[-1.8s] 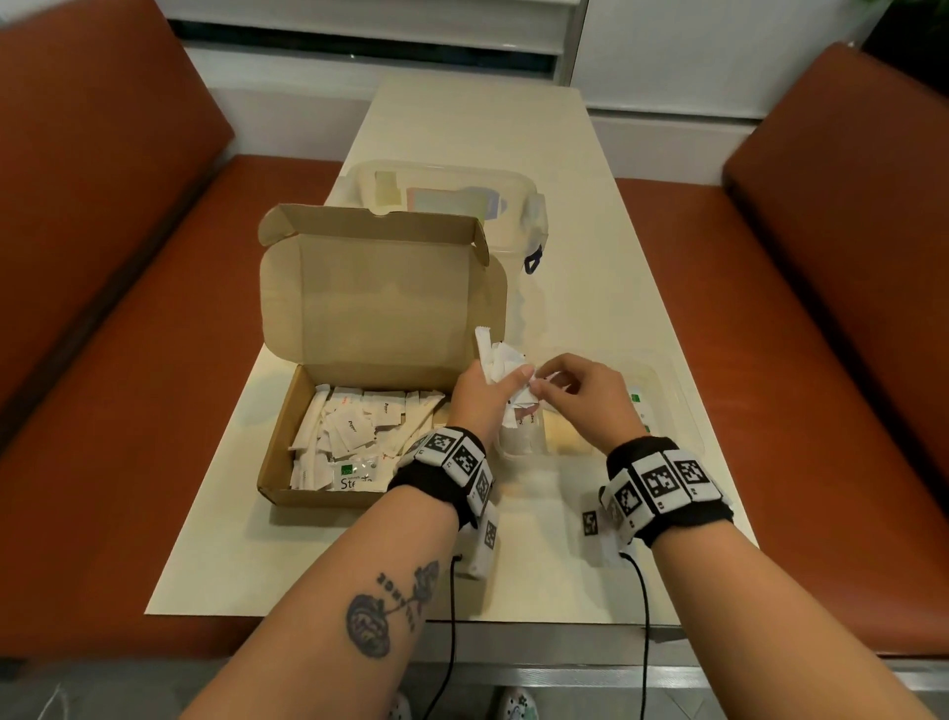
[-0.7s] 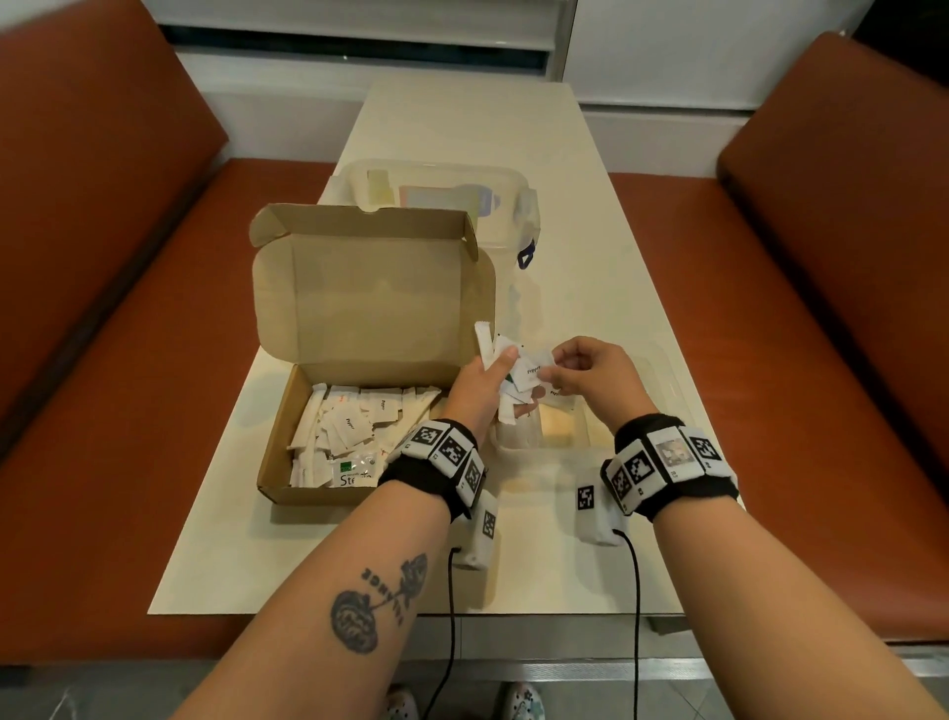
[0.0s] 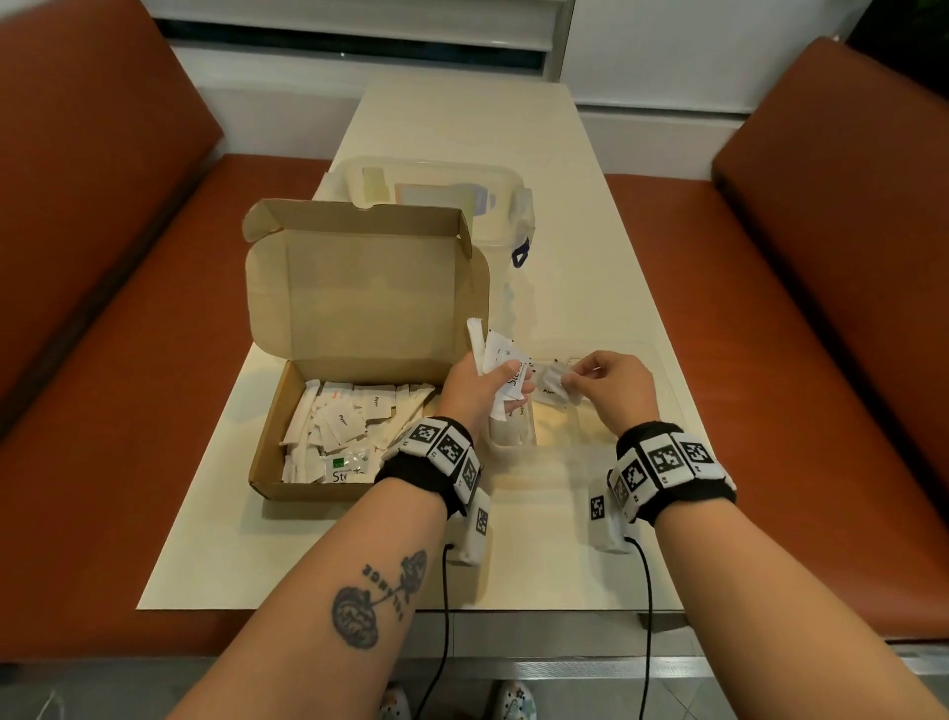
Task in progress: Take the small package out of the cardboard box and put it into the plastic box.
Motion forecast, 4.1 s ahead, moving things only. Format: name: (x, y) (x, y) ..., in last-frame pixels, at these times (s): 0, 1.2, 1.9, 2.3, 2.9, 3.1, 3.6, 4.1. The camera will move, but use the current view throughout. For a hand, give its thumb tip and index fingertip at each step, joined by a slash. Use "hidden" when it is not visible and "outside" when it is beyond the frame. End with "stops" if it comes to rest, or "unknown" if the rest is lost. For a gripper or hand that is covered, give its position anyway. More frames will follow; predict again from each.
green and white stevia sachet: hidden hidden (644, 371) (635, 393) (624, 393) (622, 393) (621, 392) hidden
right hand: (566, 379)/(569, 379) (536, 350)/(534, 345) (664, 367)/(671, 356) (652, 383)/(642, 370) (645, 406)/(632, 405) (647, 404)/(630, 401) (639, 403)/(623, 400) (614, 370)/(604, 359)

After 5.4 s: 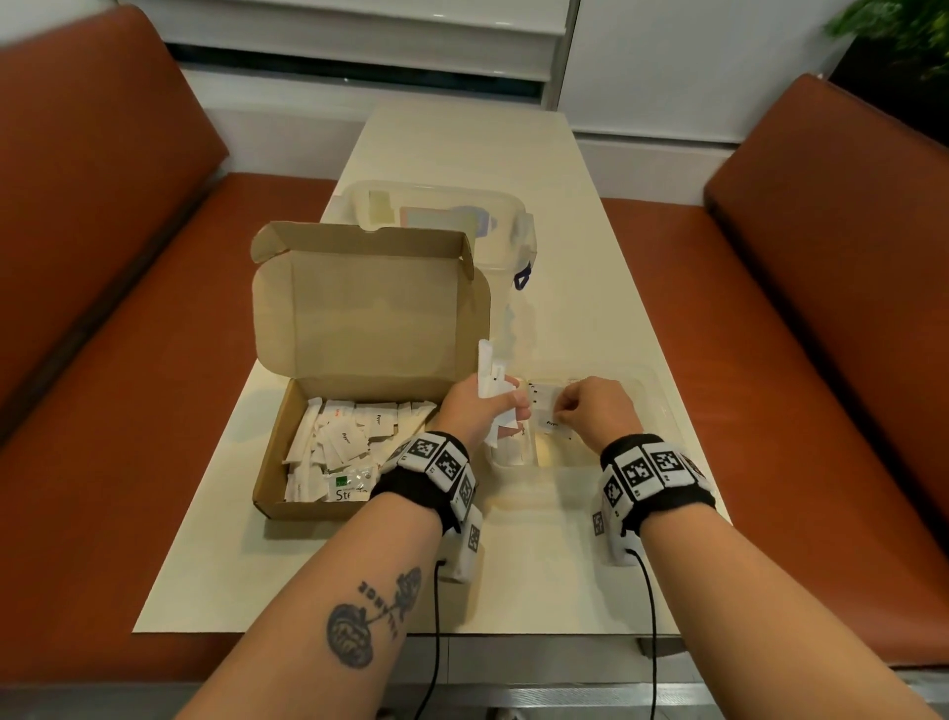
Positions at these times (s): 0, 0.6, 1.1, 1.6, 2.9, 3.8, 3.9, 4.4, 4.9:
small white pepper sachet: hidden hidden (528, 391) (554, 385) (543, 408) stops
left hand: (525, 395)/(518, 383) (525, 396)/(518, 385) (505, 372)/(517, 378) (529, 412)/(532, 385) (518, 395)/(520, 383) (531, 394)/(523, 381) (529, 392)/(523, 382) (506, 369)/(517, 373) (517, 367)/(522, 372)
right hand: (562, 411)/(554, 416) (568, 406)/(563, 402) (508, 407)/(514, 378) (538, 398)/(547, 392) (564, 419)/(550, 416) (539, 392)/(543, 394) (523, 395)/(535, 398) (515, 418)/(534, 390) (520, 398)/(519, 399)

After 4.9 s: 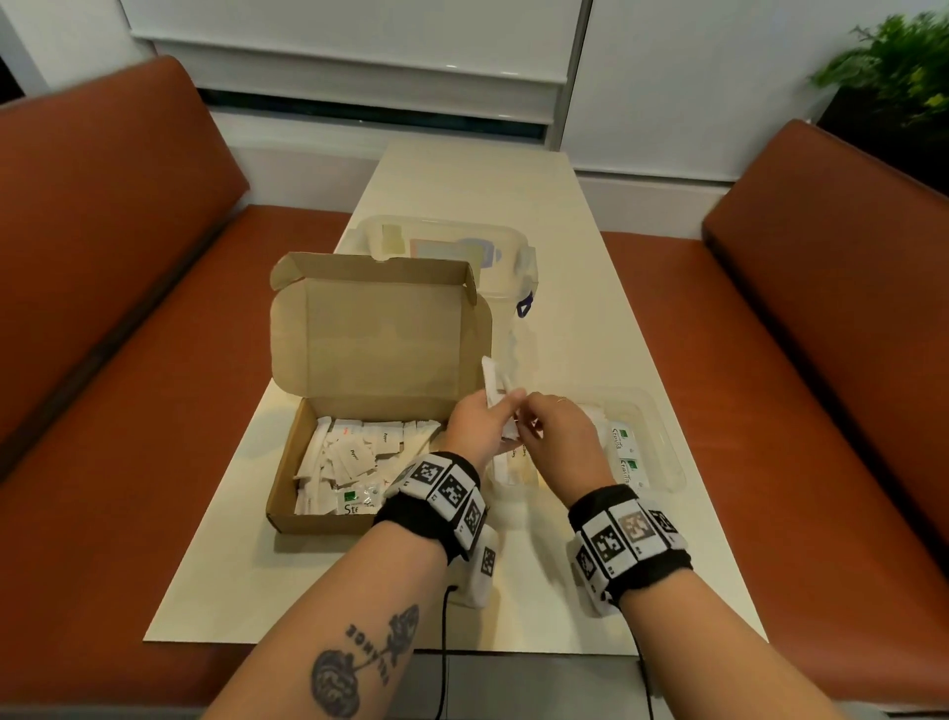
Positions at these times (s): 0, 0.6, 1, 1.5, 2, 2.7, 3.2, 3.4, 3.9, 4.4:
bunch of white sachets: (501, 405) (501, 404) (489, 421) (500, 417) (486, 416) (474, 416) (473, 420) (476, 420) (518, 417) (543, 417)
long white sugar stick: hidden (508, 402) (516, 396) (504, 401) (541, 407) (503, 453) (497, 460) (511, 459) stops
left hand: (519, 389)/(523, 395) (514, 392)/(521, 389) (501, 407)/(504, 404) (525, 435)/(518, 421) (511, 412)/(505, 401) (484, 399)/(479, 393) (484, 403)/(477, 396) (485, 400)/(480, 395) (516, 394)/(535, 398) (531, 394)/(549, 394)
right hand: (521, 419)/(521, 420) (530, 420)/(528, 414) (524, 415)/(540, 407) (520, 384)/(540, 348) (556, 408)/(542, 393) (521, 440)/(521, 441) (509, 449)/(501, 452) (519, 411)/(515, 428) (532, 433)/(533, 426) (563, 423)/(565, 414)

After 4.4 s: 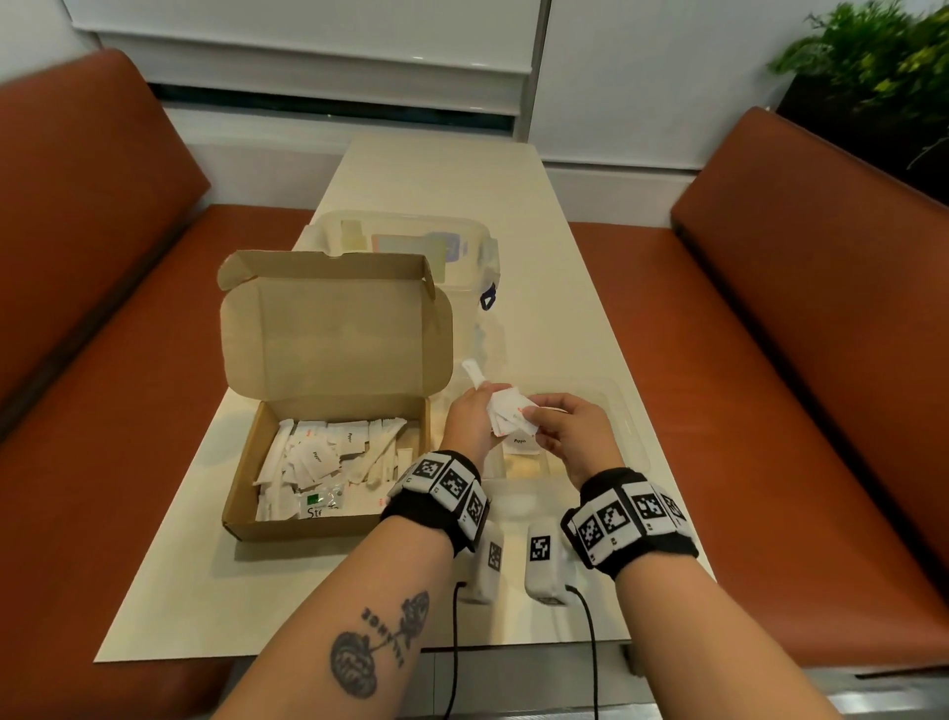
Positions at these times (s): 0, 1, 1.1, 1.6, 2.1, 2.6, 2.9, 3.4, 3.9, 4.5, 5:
bunch of white sachets: (507, 410) (503, 408) (500, 409) (492, 408) (497, 417) (472, 398) (473, 402) (473, 403) (477, 401) hidden hidden
small white salt sachet: hidden (522, 415) (521, 414) (517, 412) (513, 427) (555, 418) (551, 415) (550, 416) hidden hidden hidden
small white salt sachet: hidden hidden hidden hidden hidden (486, 401) (486, 404) (488, 405) (497, 414) (552, 418) (551, 418)
left hand: (494, 387)/(512, 387) (516, 404)/(517, 401) (509, 395)/(512, 395) (495, 385)/(503, 393) (503, 406)/(510, 408) (468, 393)/(478, 387) (469, 394)/(478, 388) (470, 393)/(481, 387) (480, 394)/(495, 391) stops
right hand: (526, 415)/(528, 405) (526, 409)/(530, 405) (525, 405)/(530, 402) (529, 404)/(534, 405) (522, 421)/(524, 419) (559, 423)/(561, 422) (558, 418)/(558, 420) (560, 424)/(562, 421) (501, 407)/(500, 397) (559, 424)/(558, 426) (564, 421)/(559, 420)

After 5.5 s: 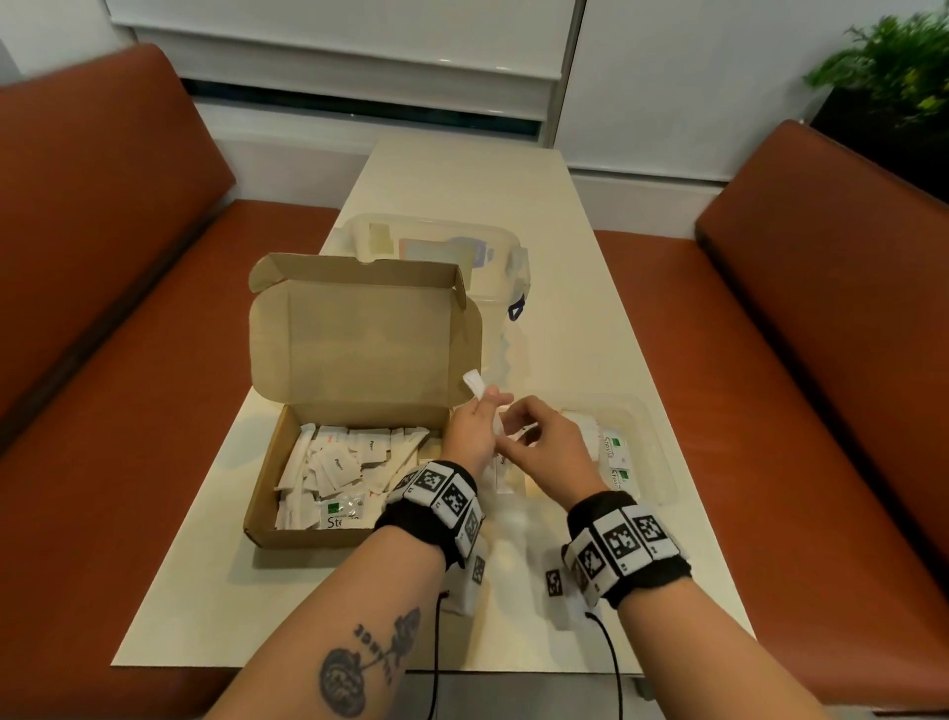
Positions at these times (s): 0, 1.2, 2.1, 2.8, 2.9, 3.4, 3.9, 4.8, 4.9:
long white sugar stick: (486, 404) (511, 443) (504, 449) (502, 456) (502, 456) (502, 456) (502, 456) hidden hidden
bunch of white square sachets: hidden hidden hidden (370, 449) (370, 449) (366, 443) (359, 409) (401, 393) (405, 393)
left hand: (493, 384)/(518, 396) (445, 430)/(447, 429) (442, 432)/(444, 429) (342, 441)/(324, 434) (346, 454)/(318, 436) (352, 454)/(335, 453) (357, 399)/(355, 402) (401, 384)/(404, 378) (406, 381)/(409, 375)
right hand: (489, 436)/(502, 428) (522, 443)/(516, 440) (512, 462)/(501, 443) (408, 484)/(402, 472) (410, 486)/(405, 476) (410, 481)/(408, 475) (400, 434)/(406, 438) (431, 388)/(429, 391) (449, 387)/(446, 389)

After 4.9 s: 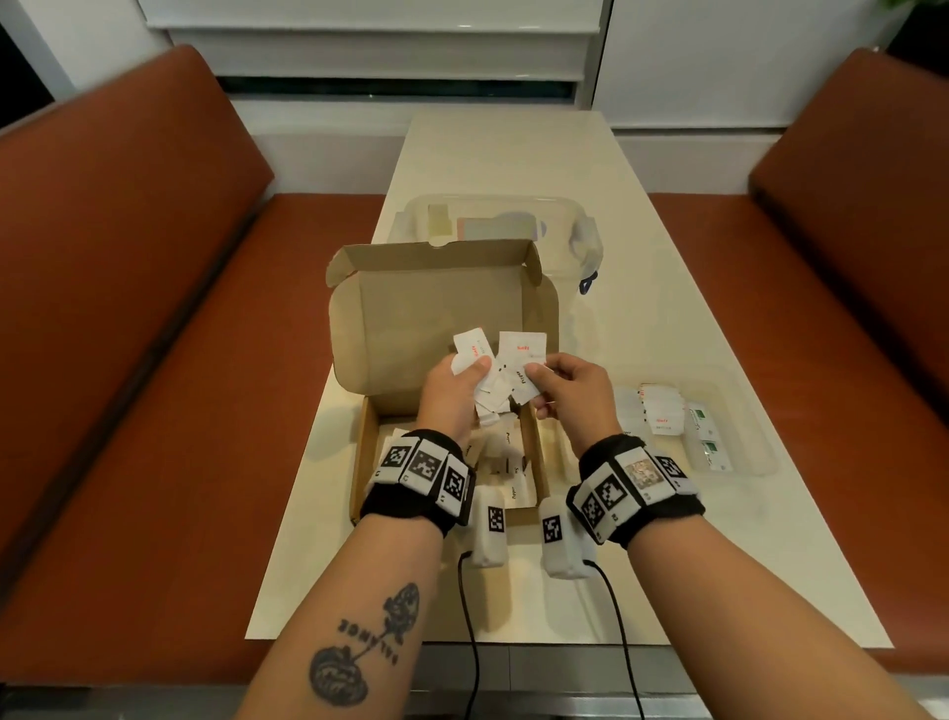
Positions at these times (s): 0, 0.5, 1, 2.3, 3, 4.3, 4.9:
bunch of white square sachets: (488, 374) (559, 387) (629, 409) (604, 406) (606, 412) (613, 407) (596, 391)
small white salt sachet: (522, 352) (607, 353) (689, 382) (681, 405) (691, 414) stops
left hand: (487, 362)/(489, 356) (553, 372)/(566, 365) (632, 382)/(634, 380) (607, 389)/(603, 385) (610, 393)/(605, 391) (630, 402)/(621, 389) (609, 385)/(595, 369)
right hand: (532, 365)/(527, 368) (589, 371)/(584, 378) (635, 392)/(641, 402) (675, 417)/(676, 420) (656, 400)/(672, 401) (648, 374)/(656, 378) (656, 390)/(664, 385)

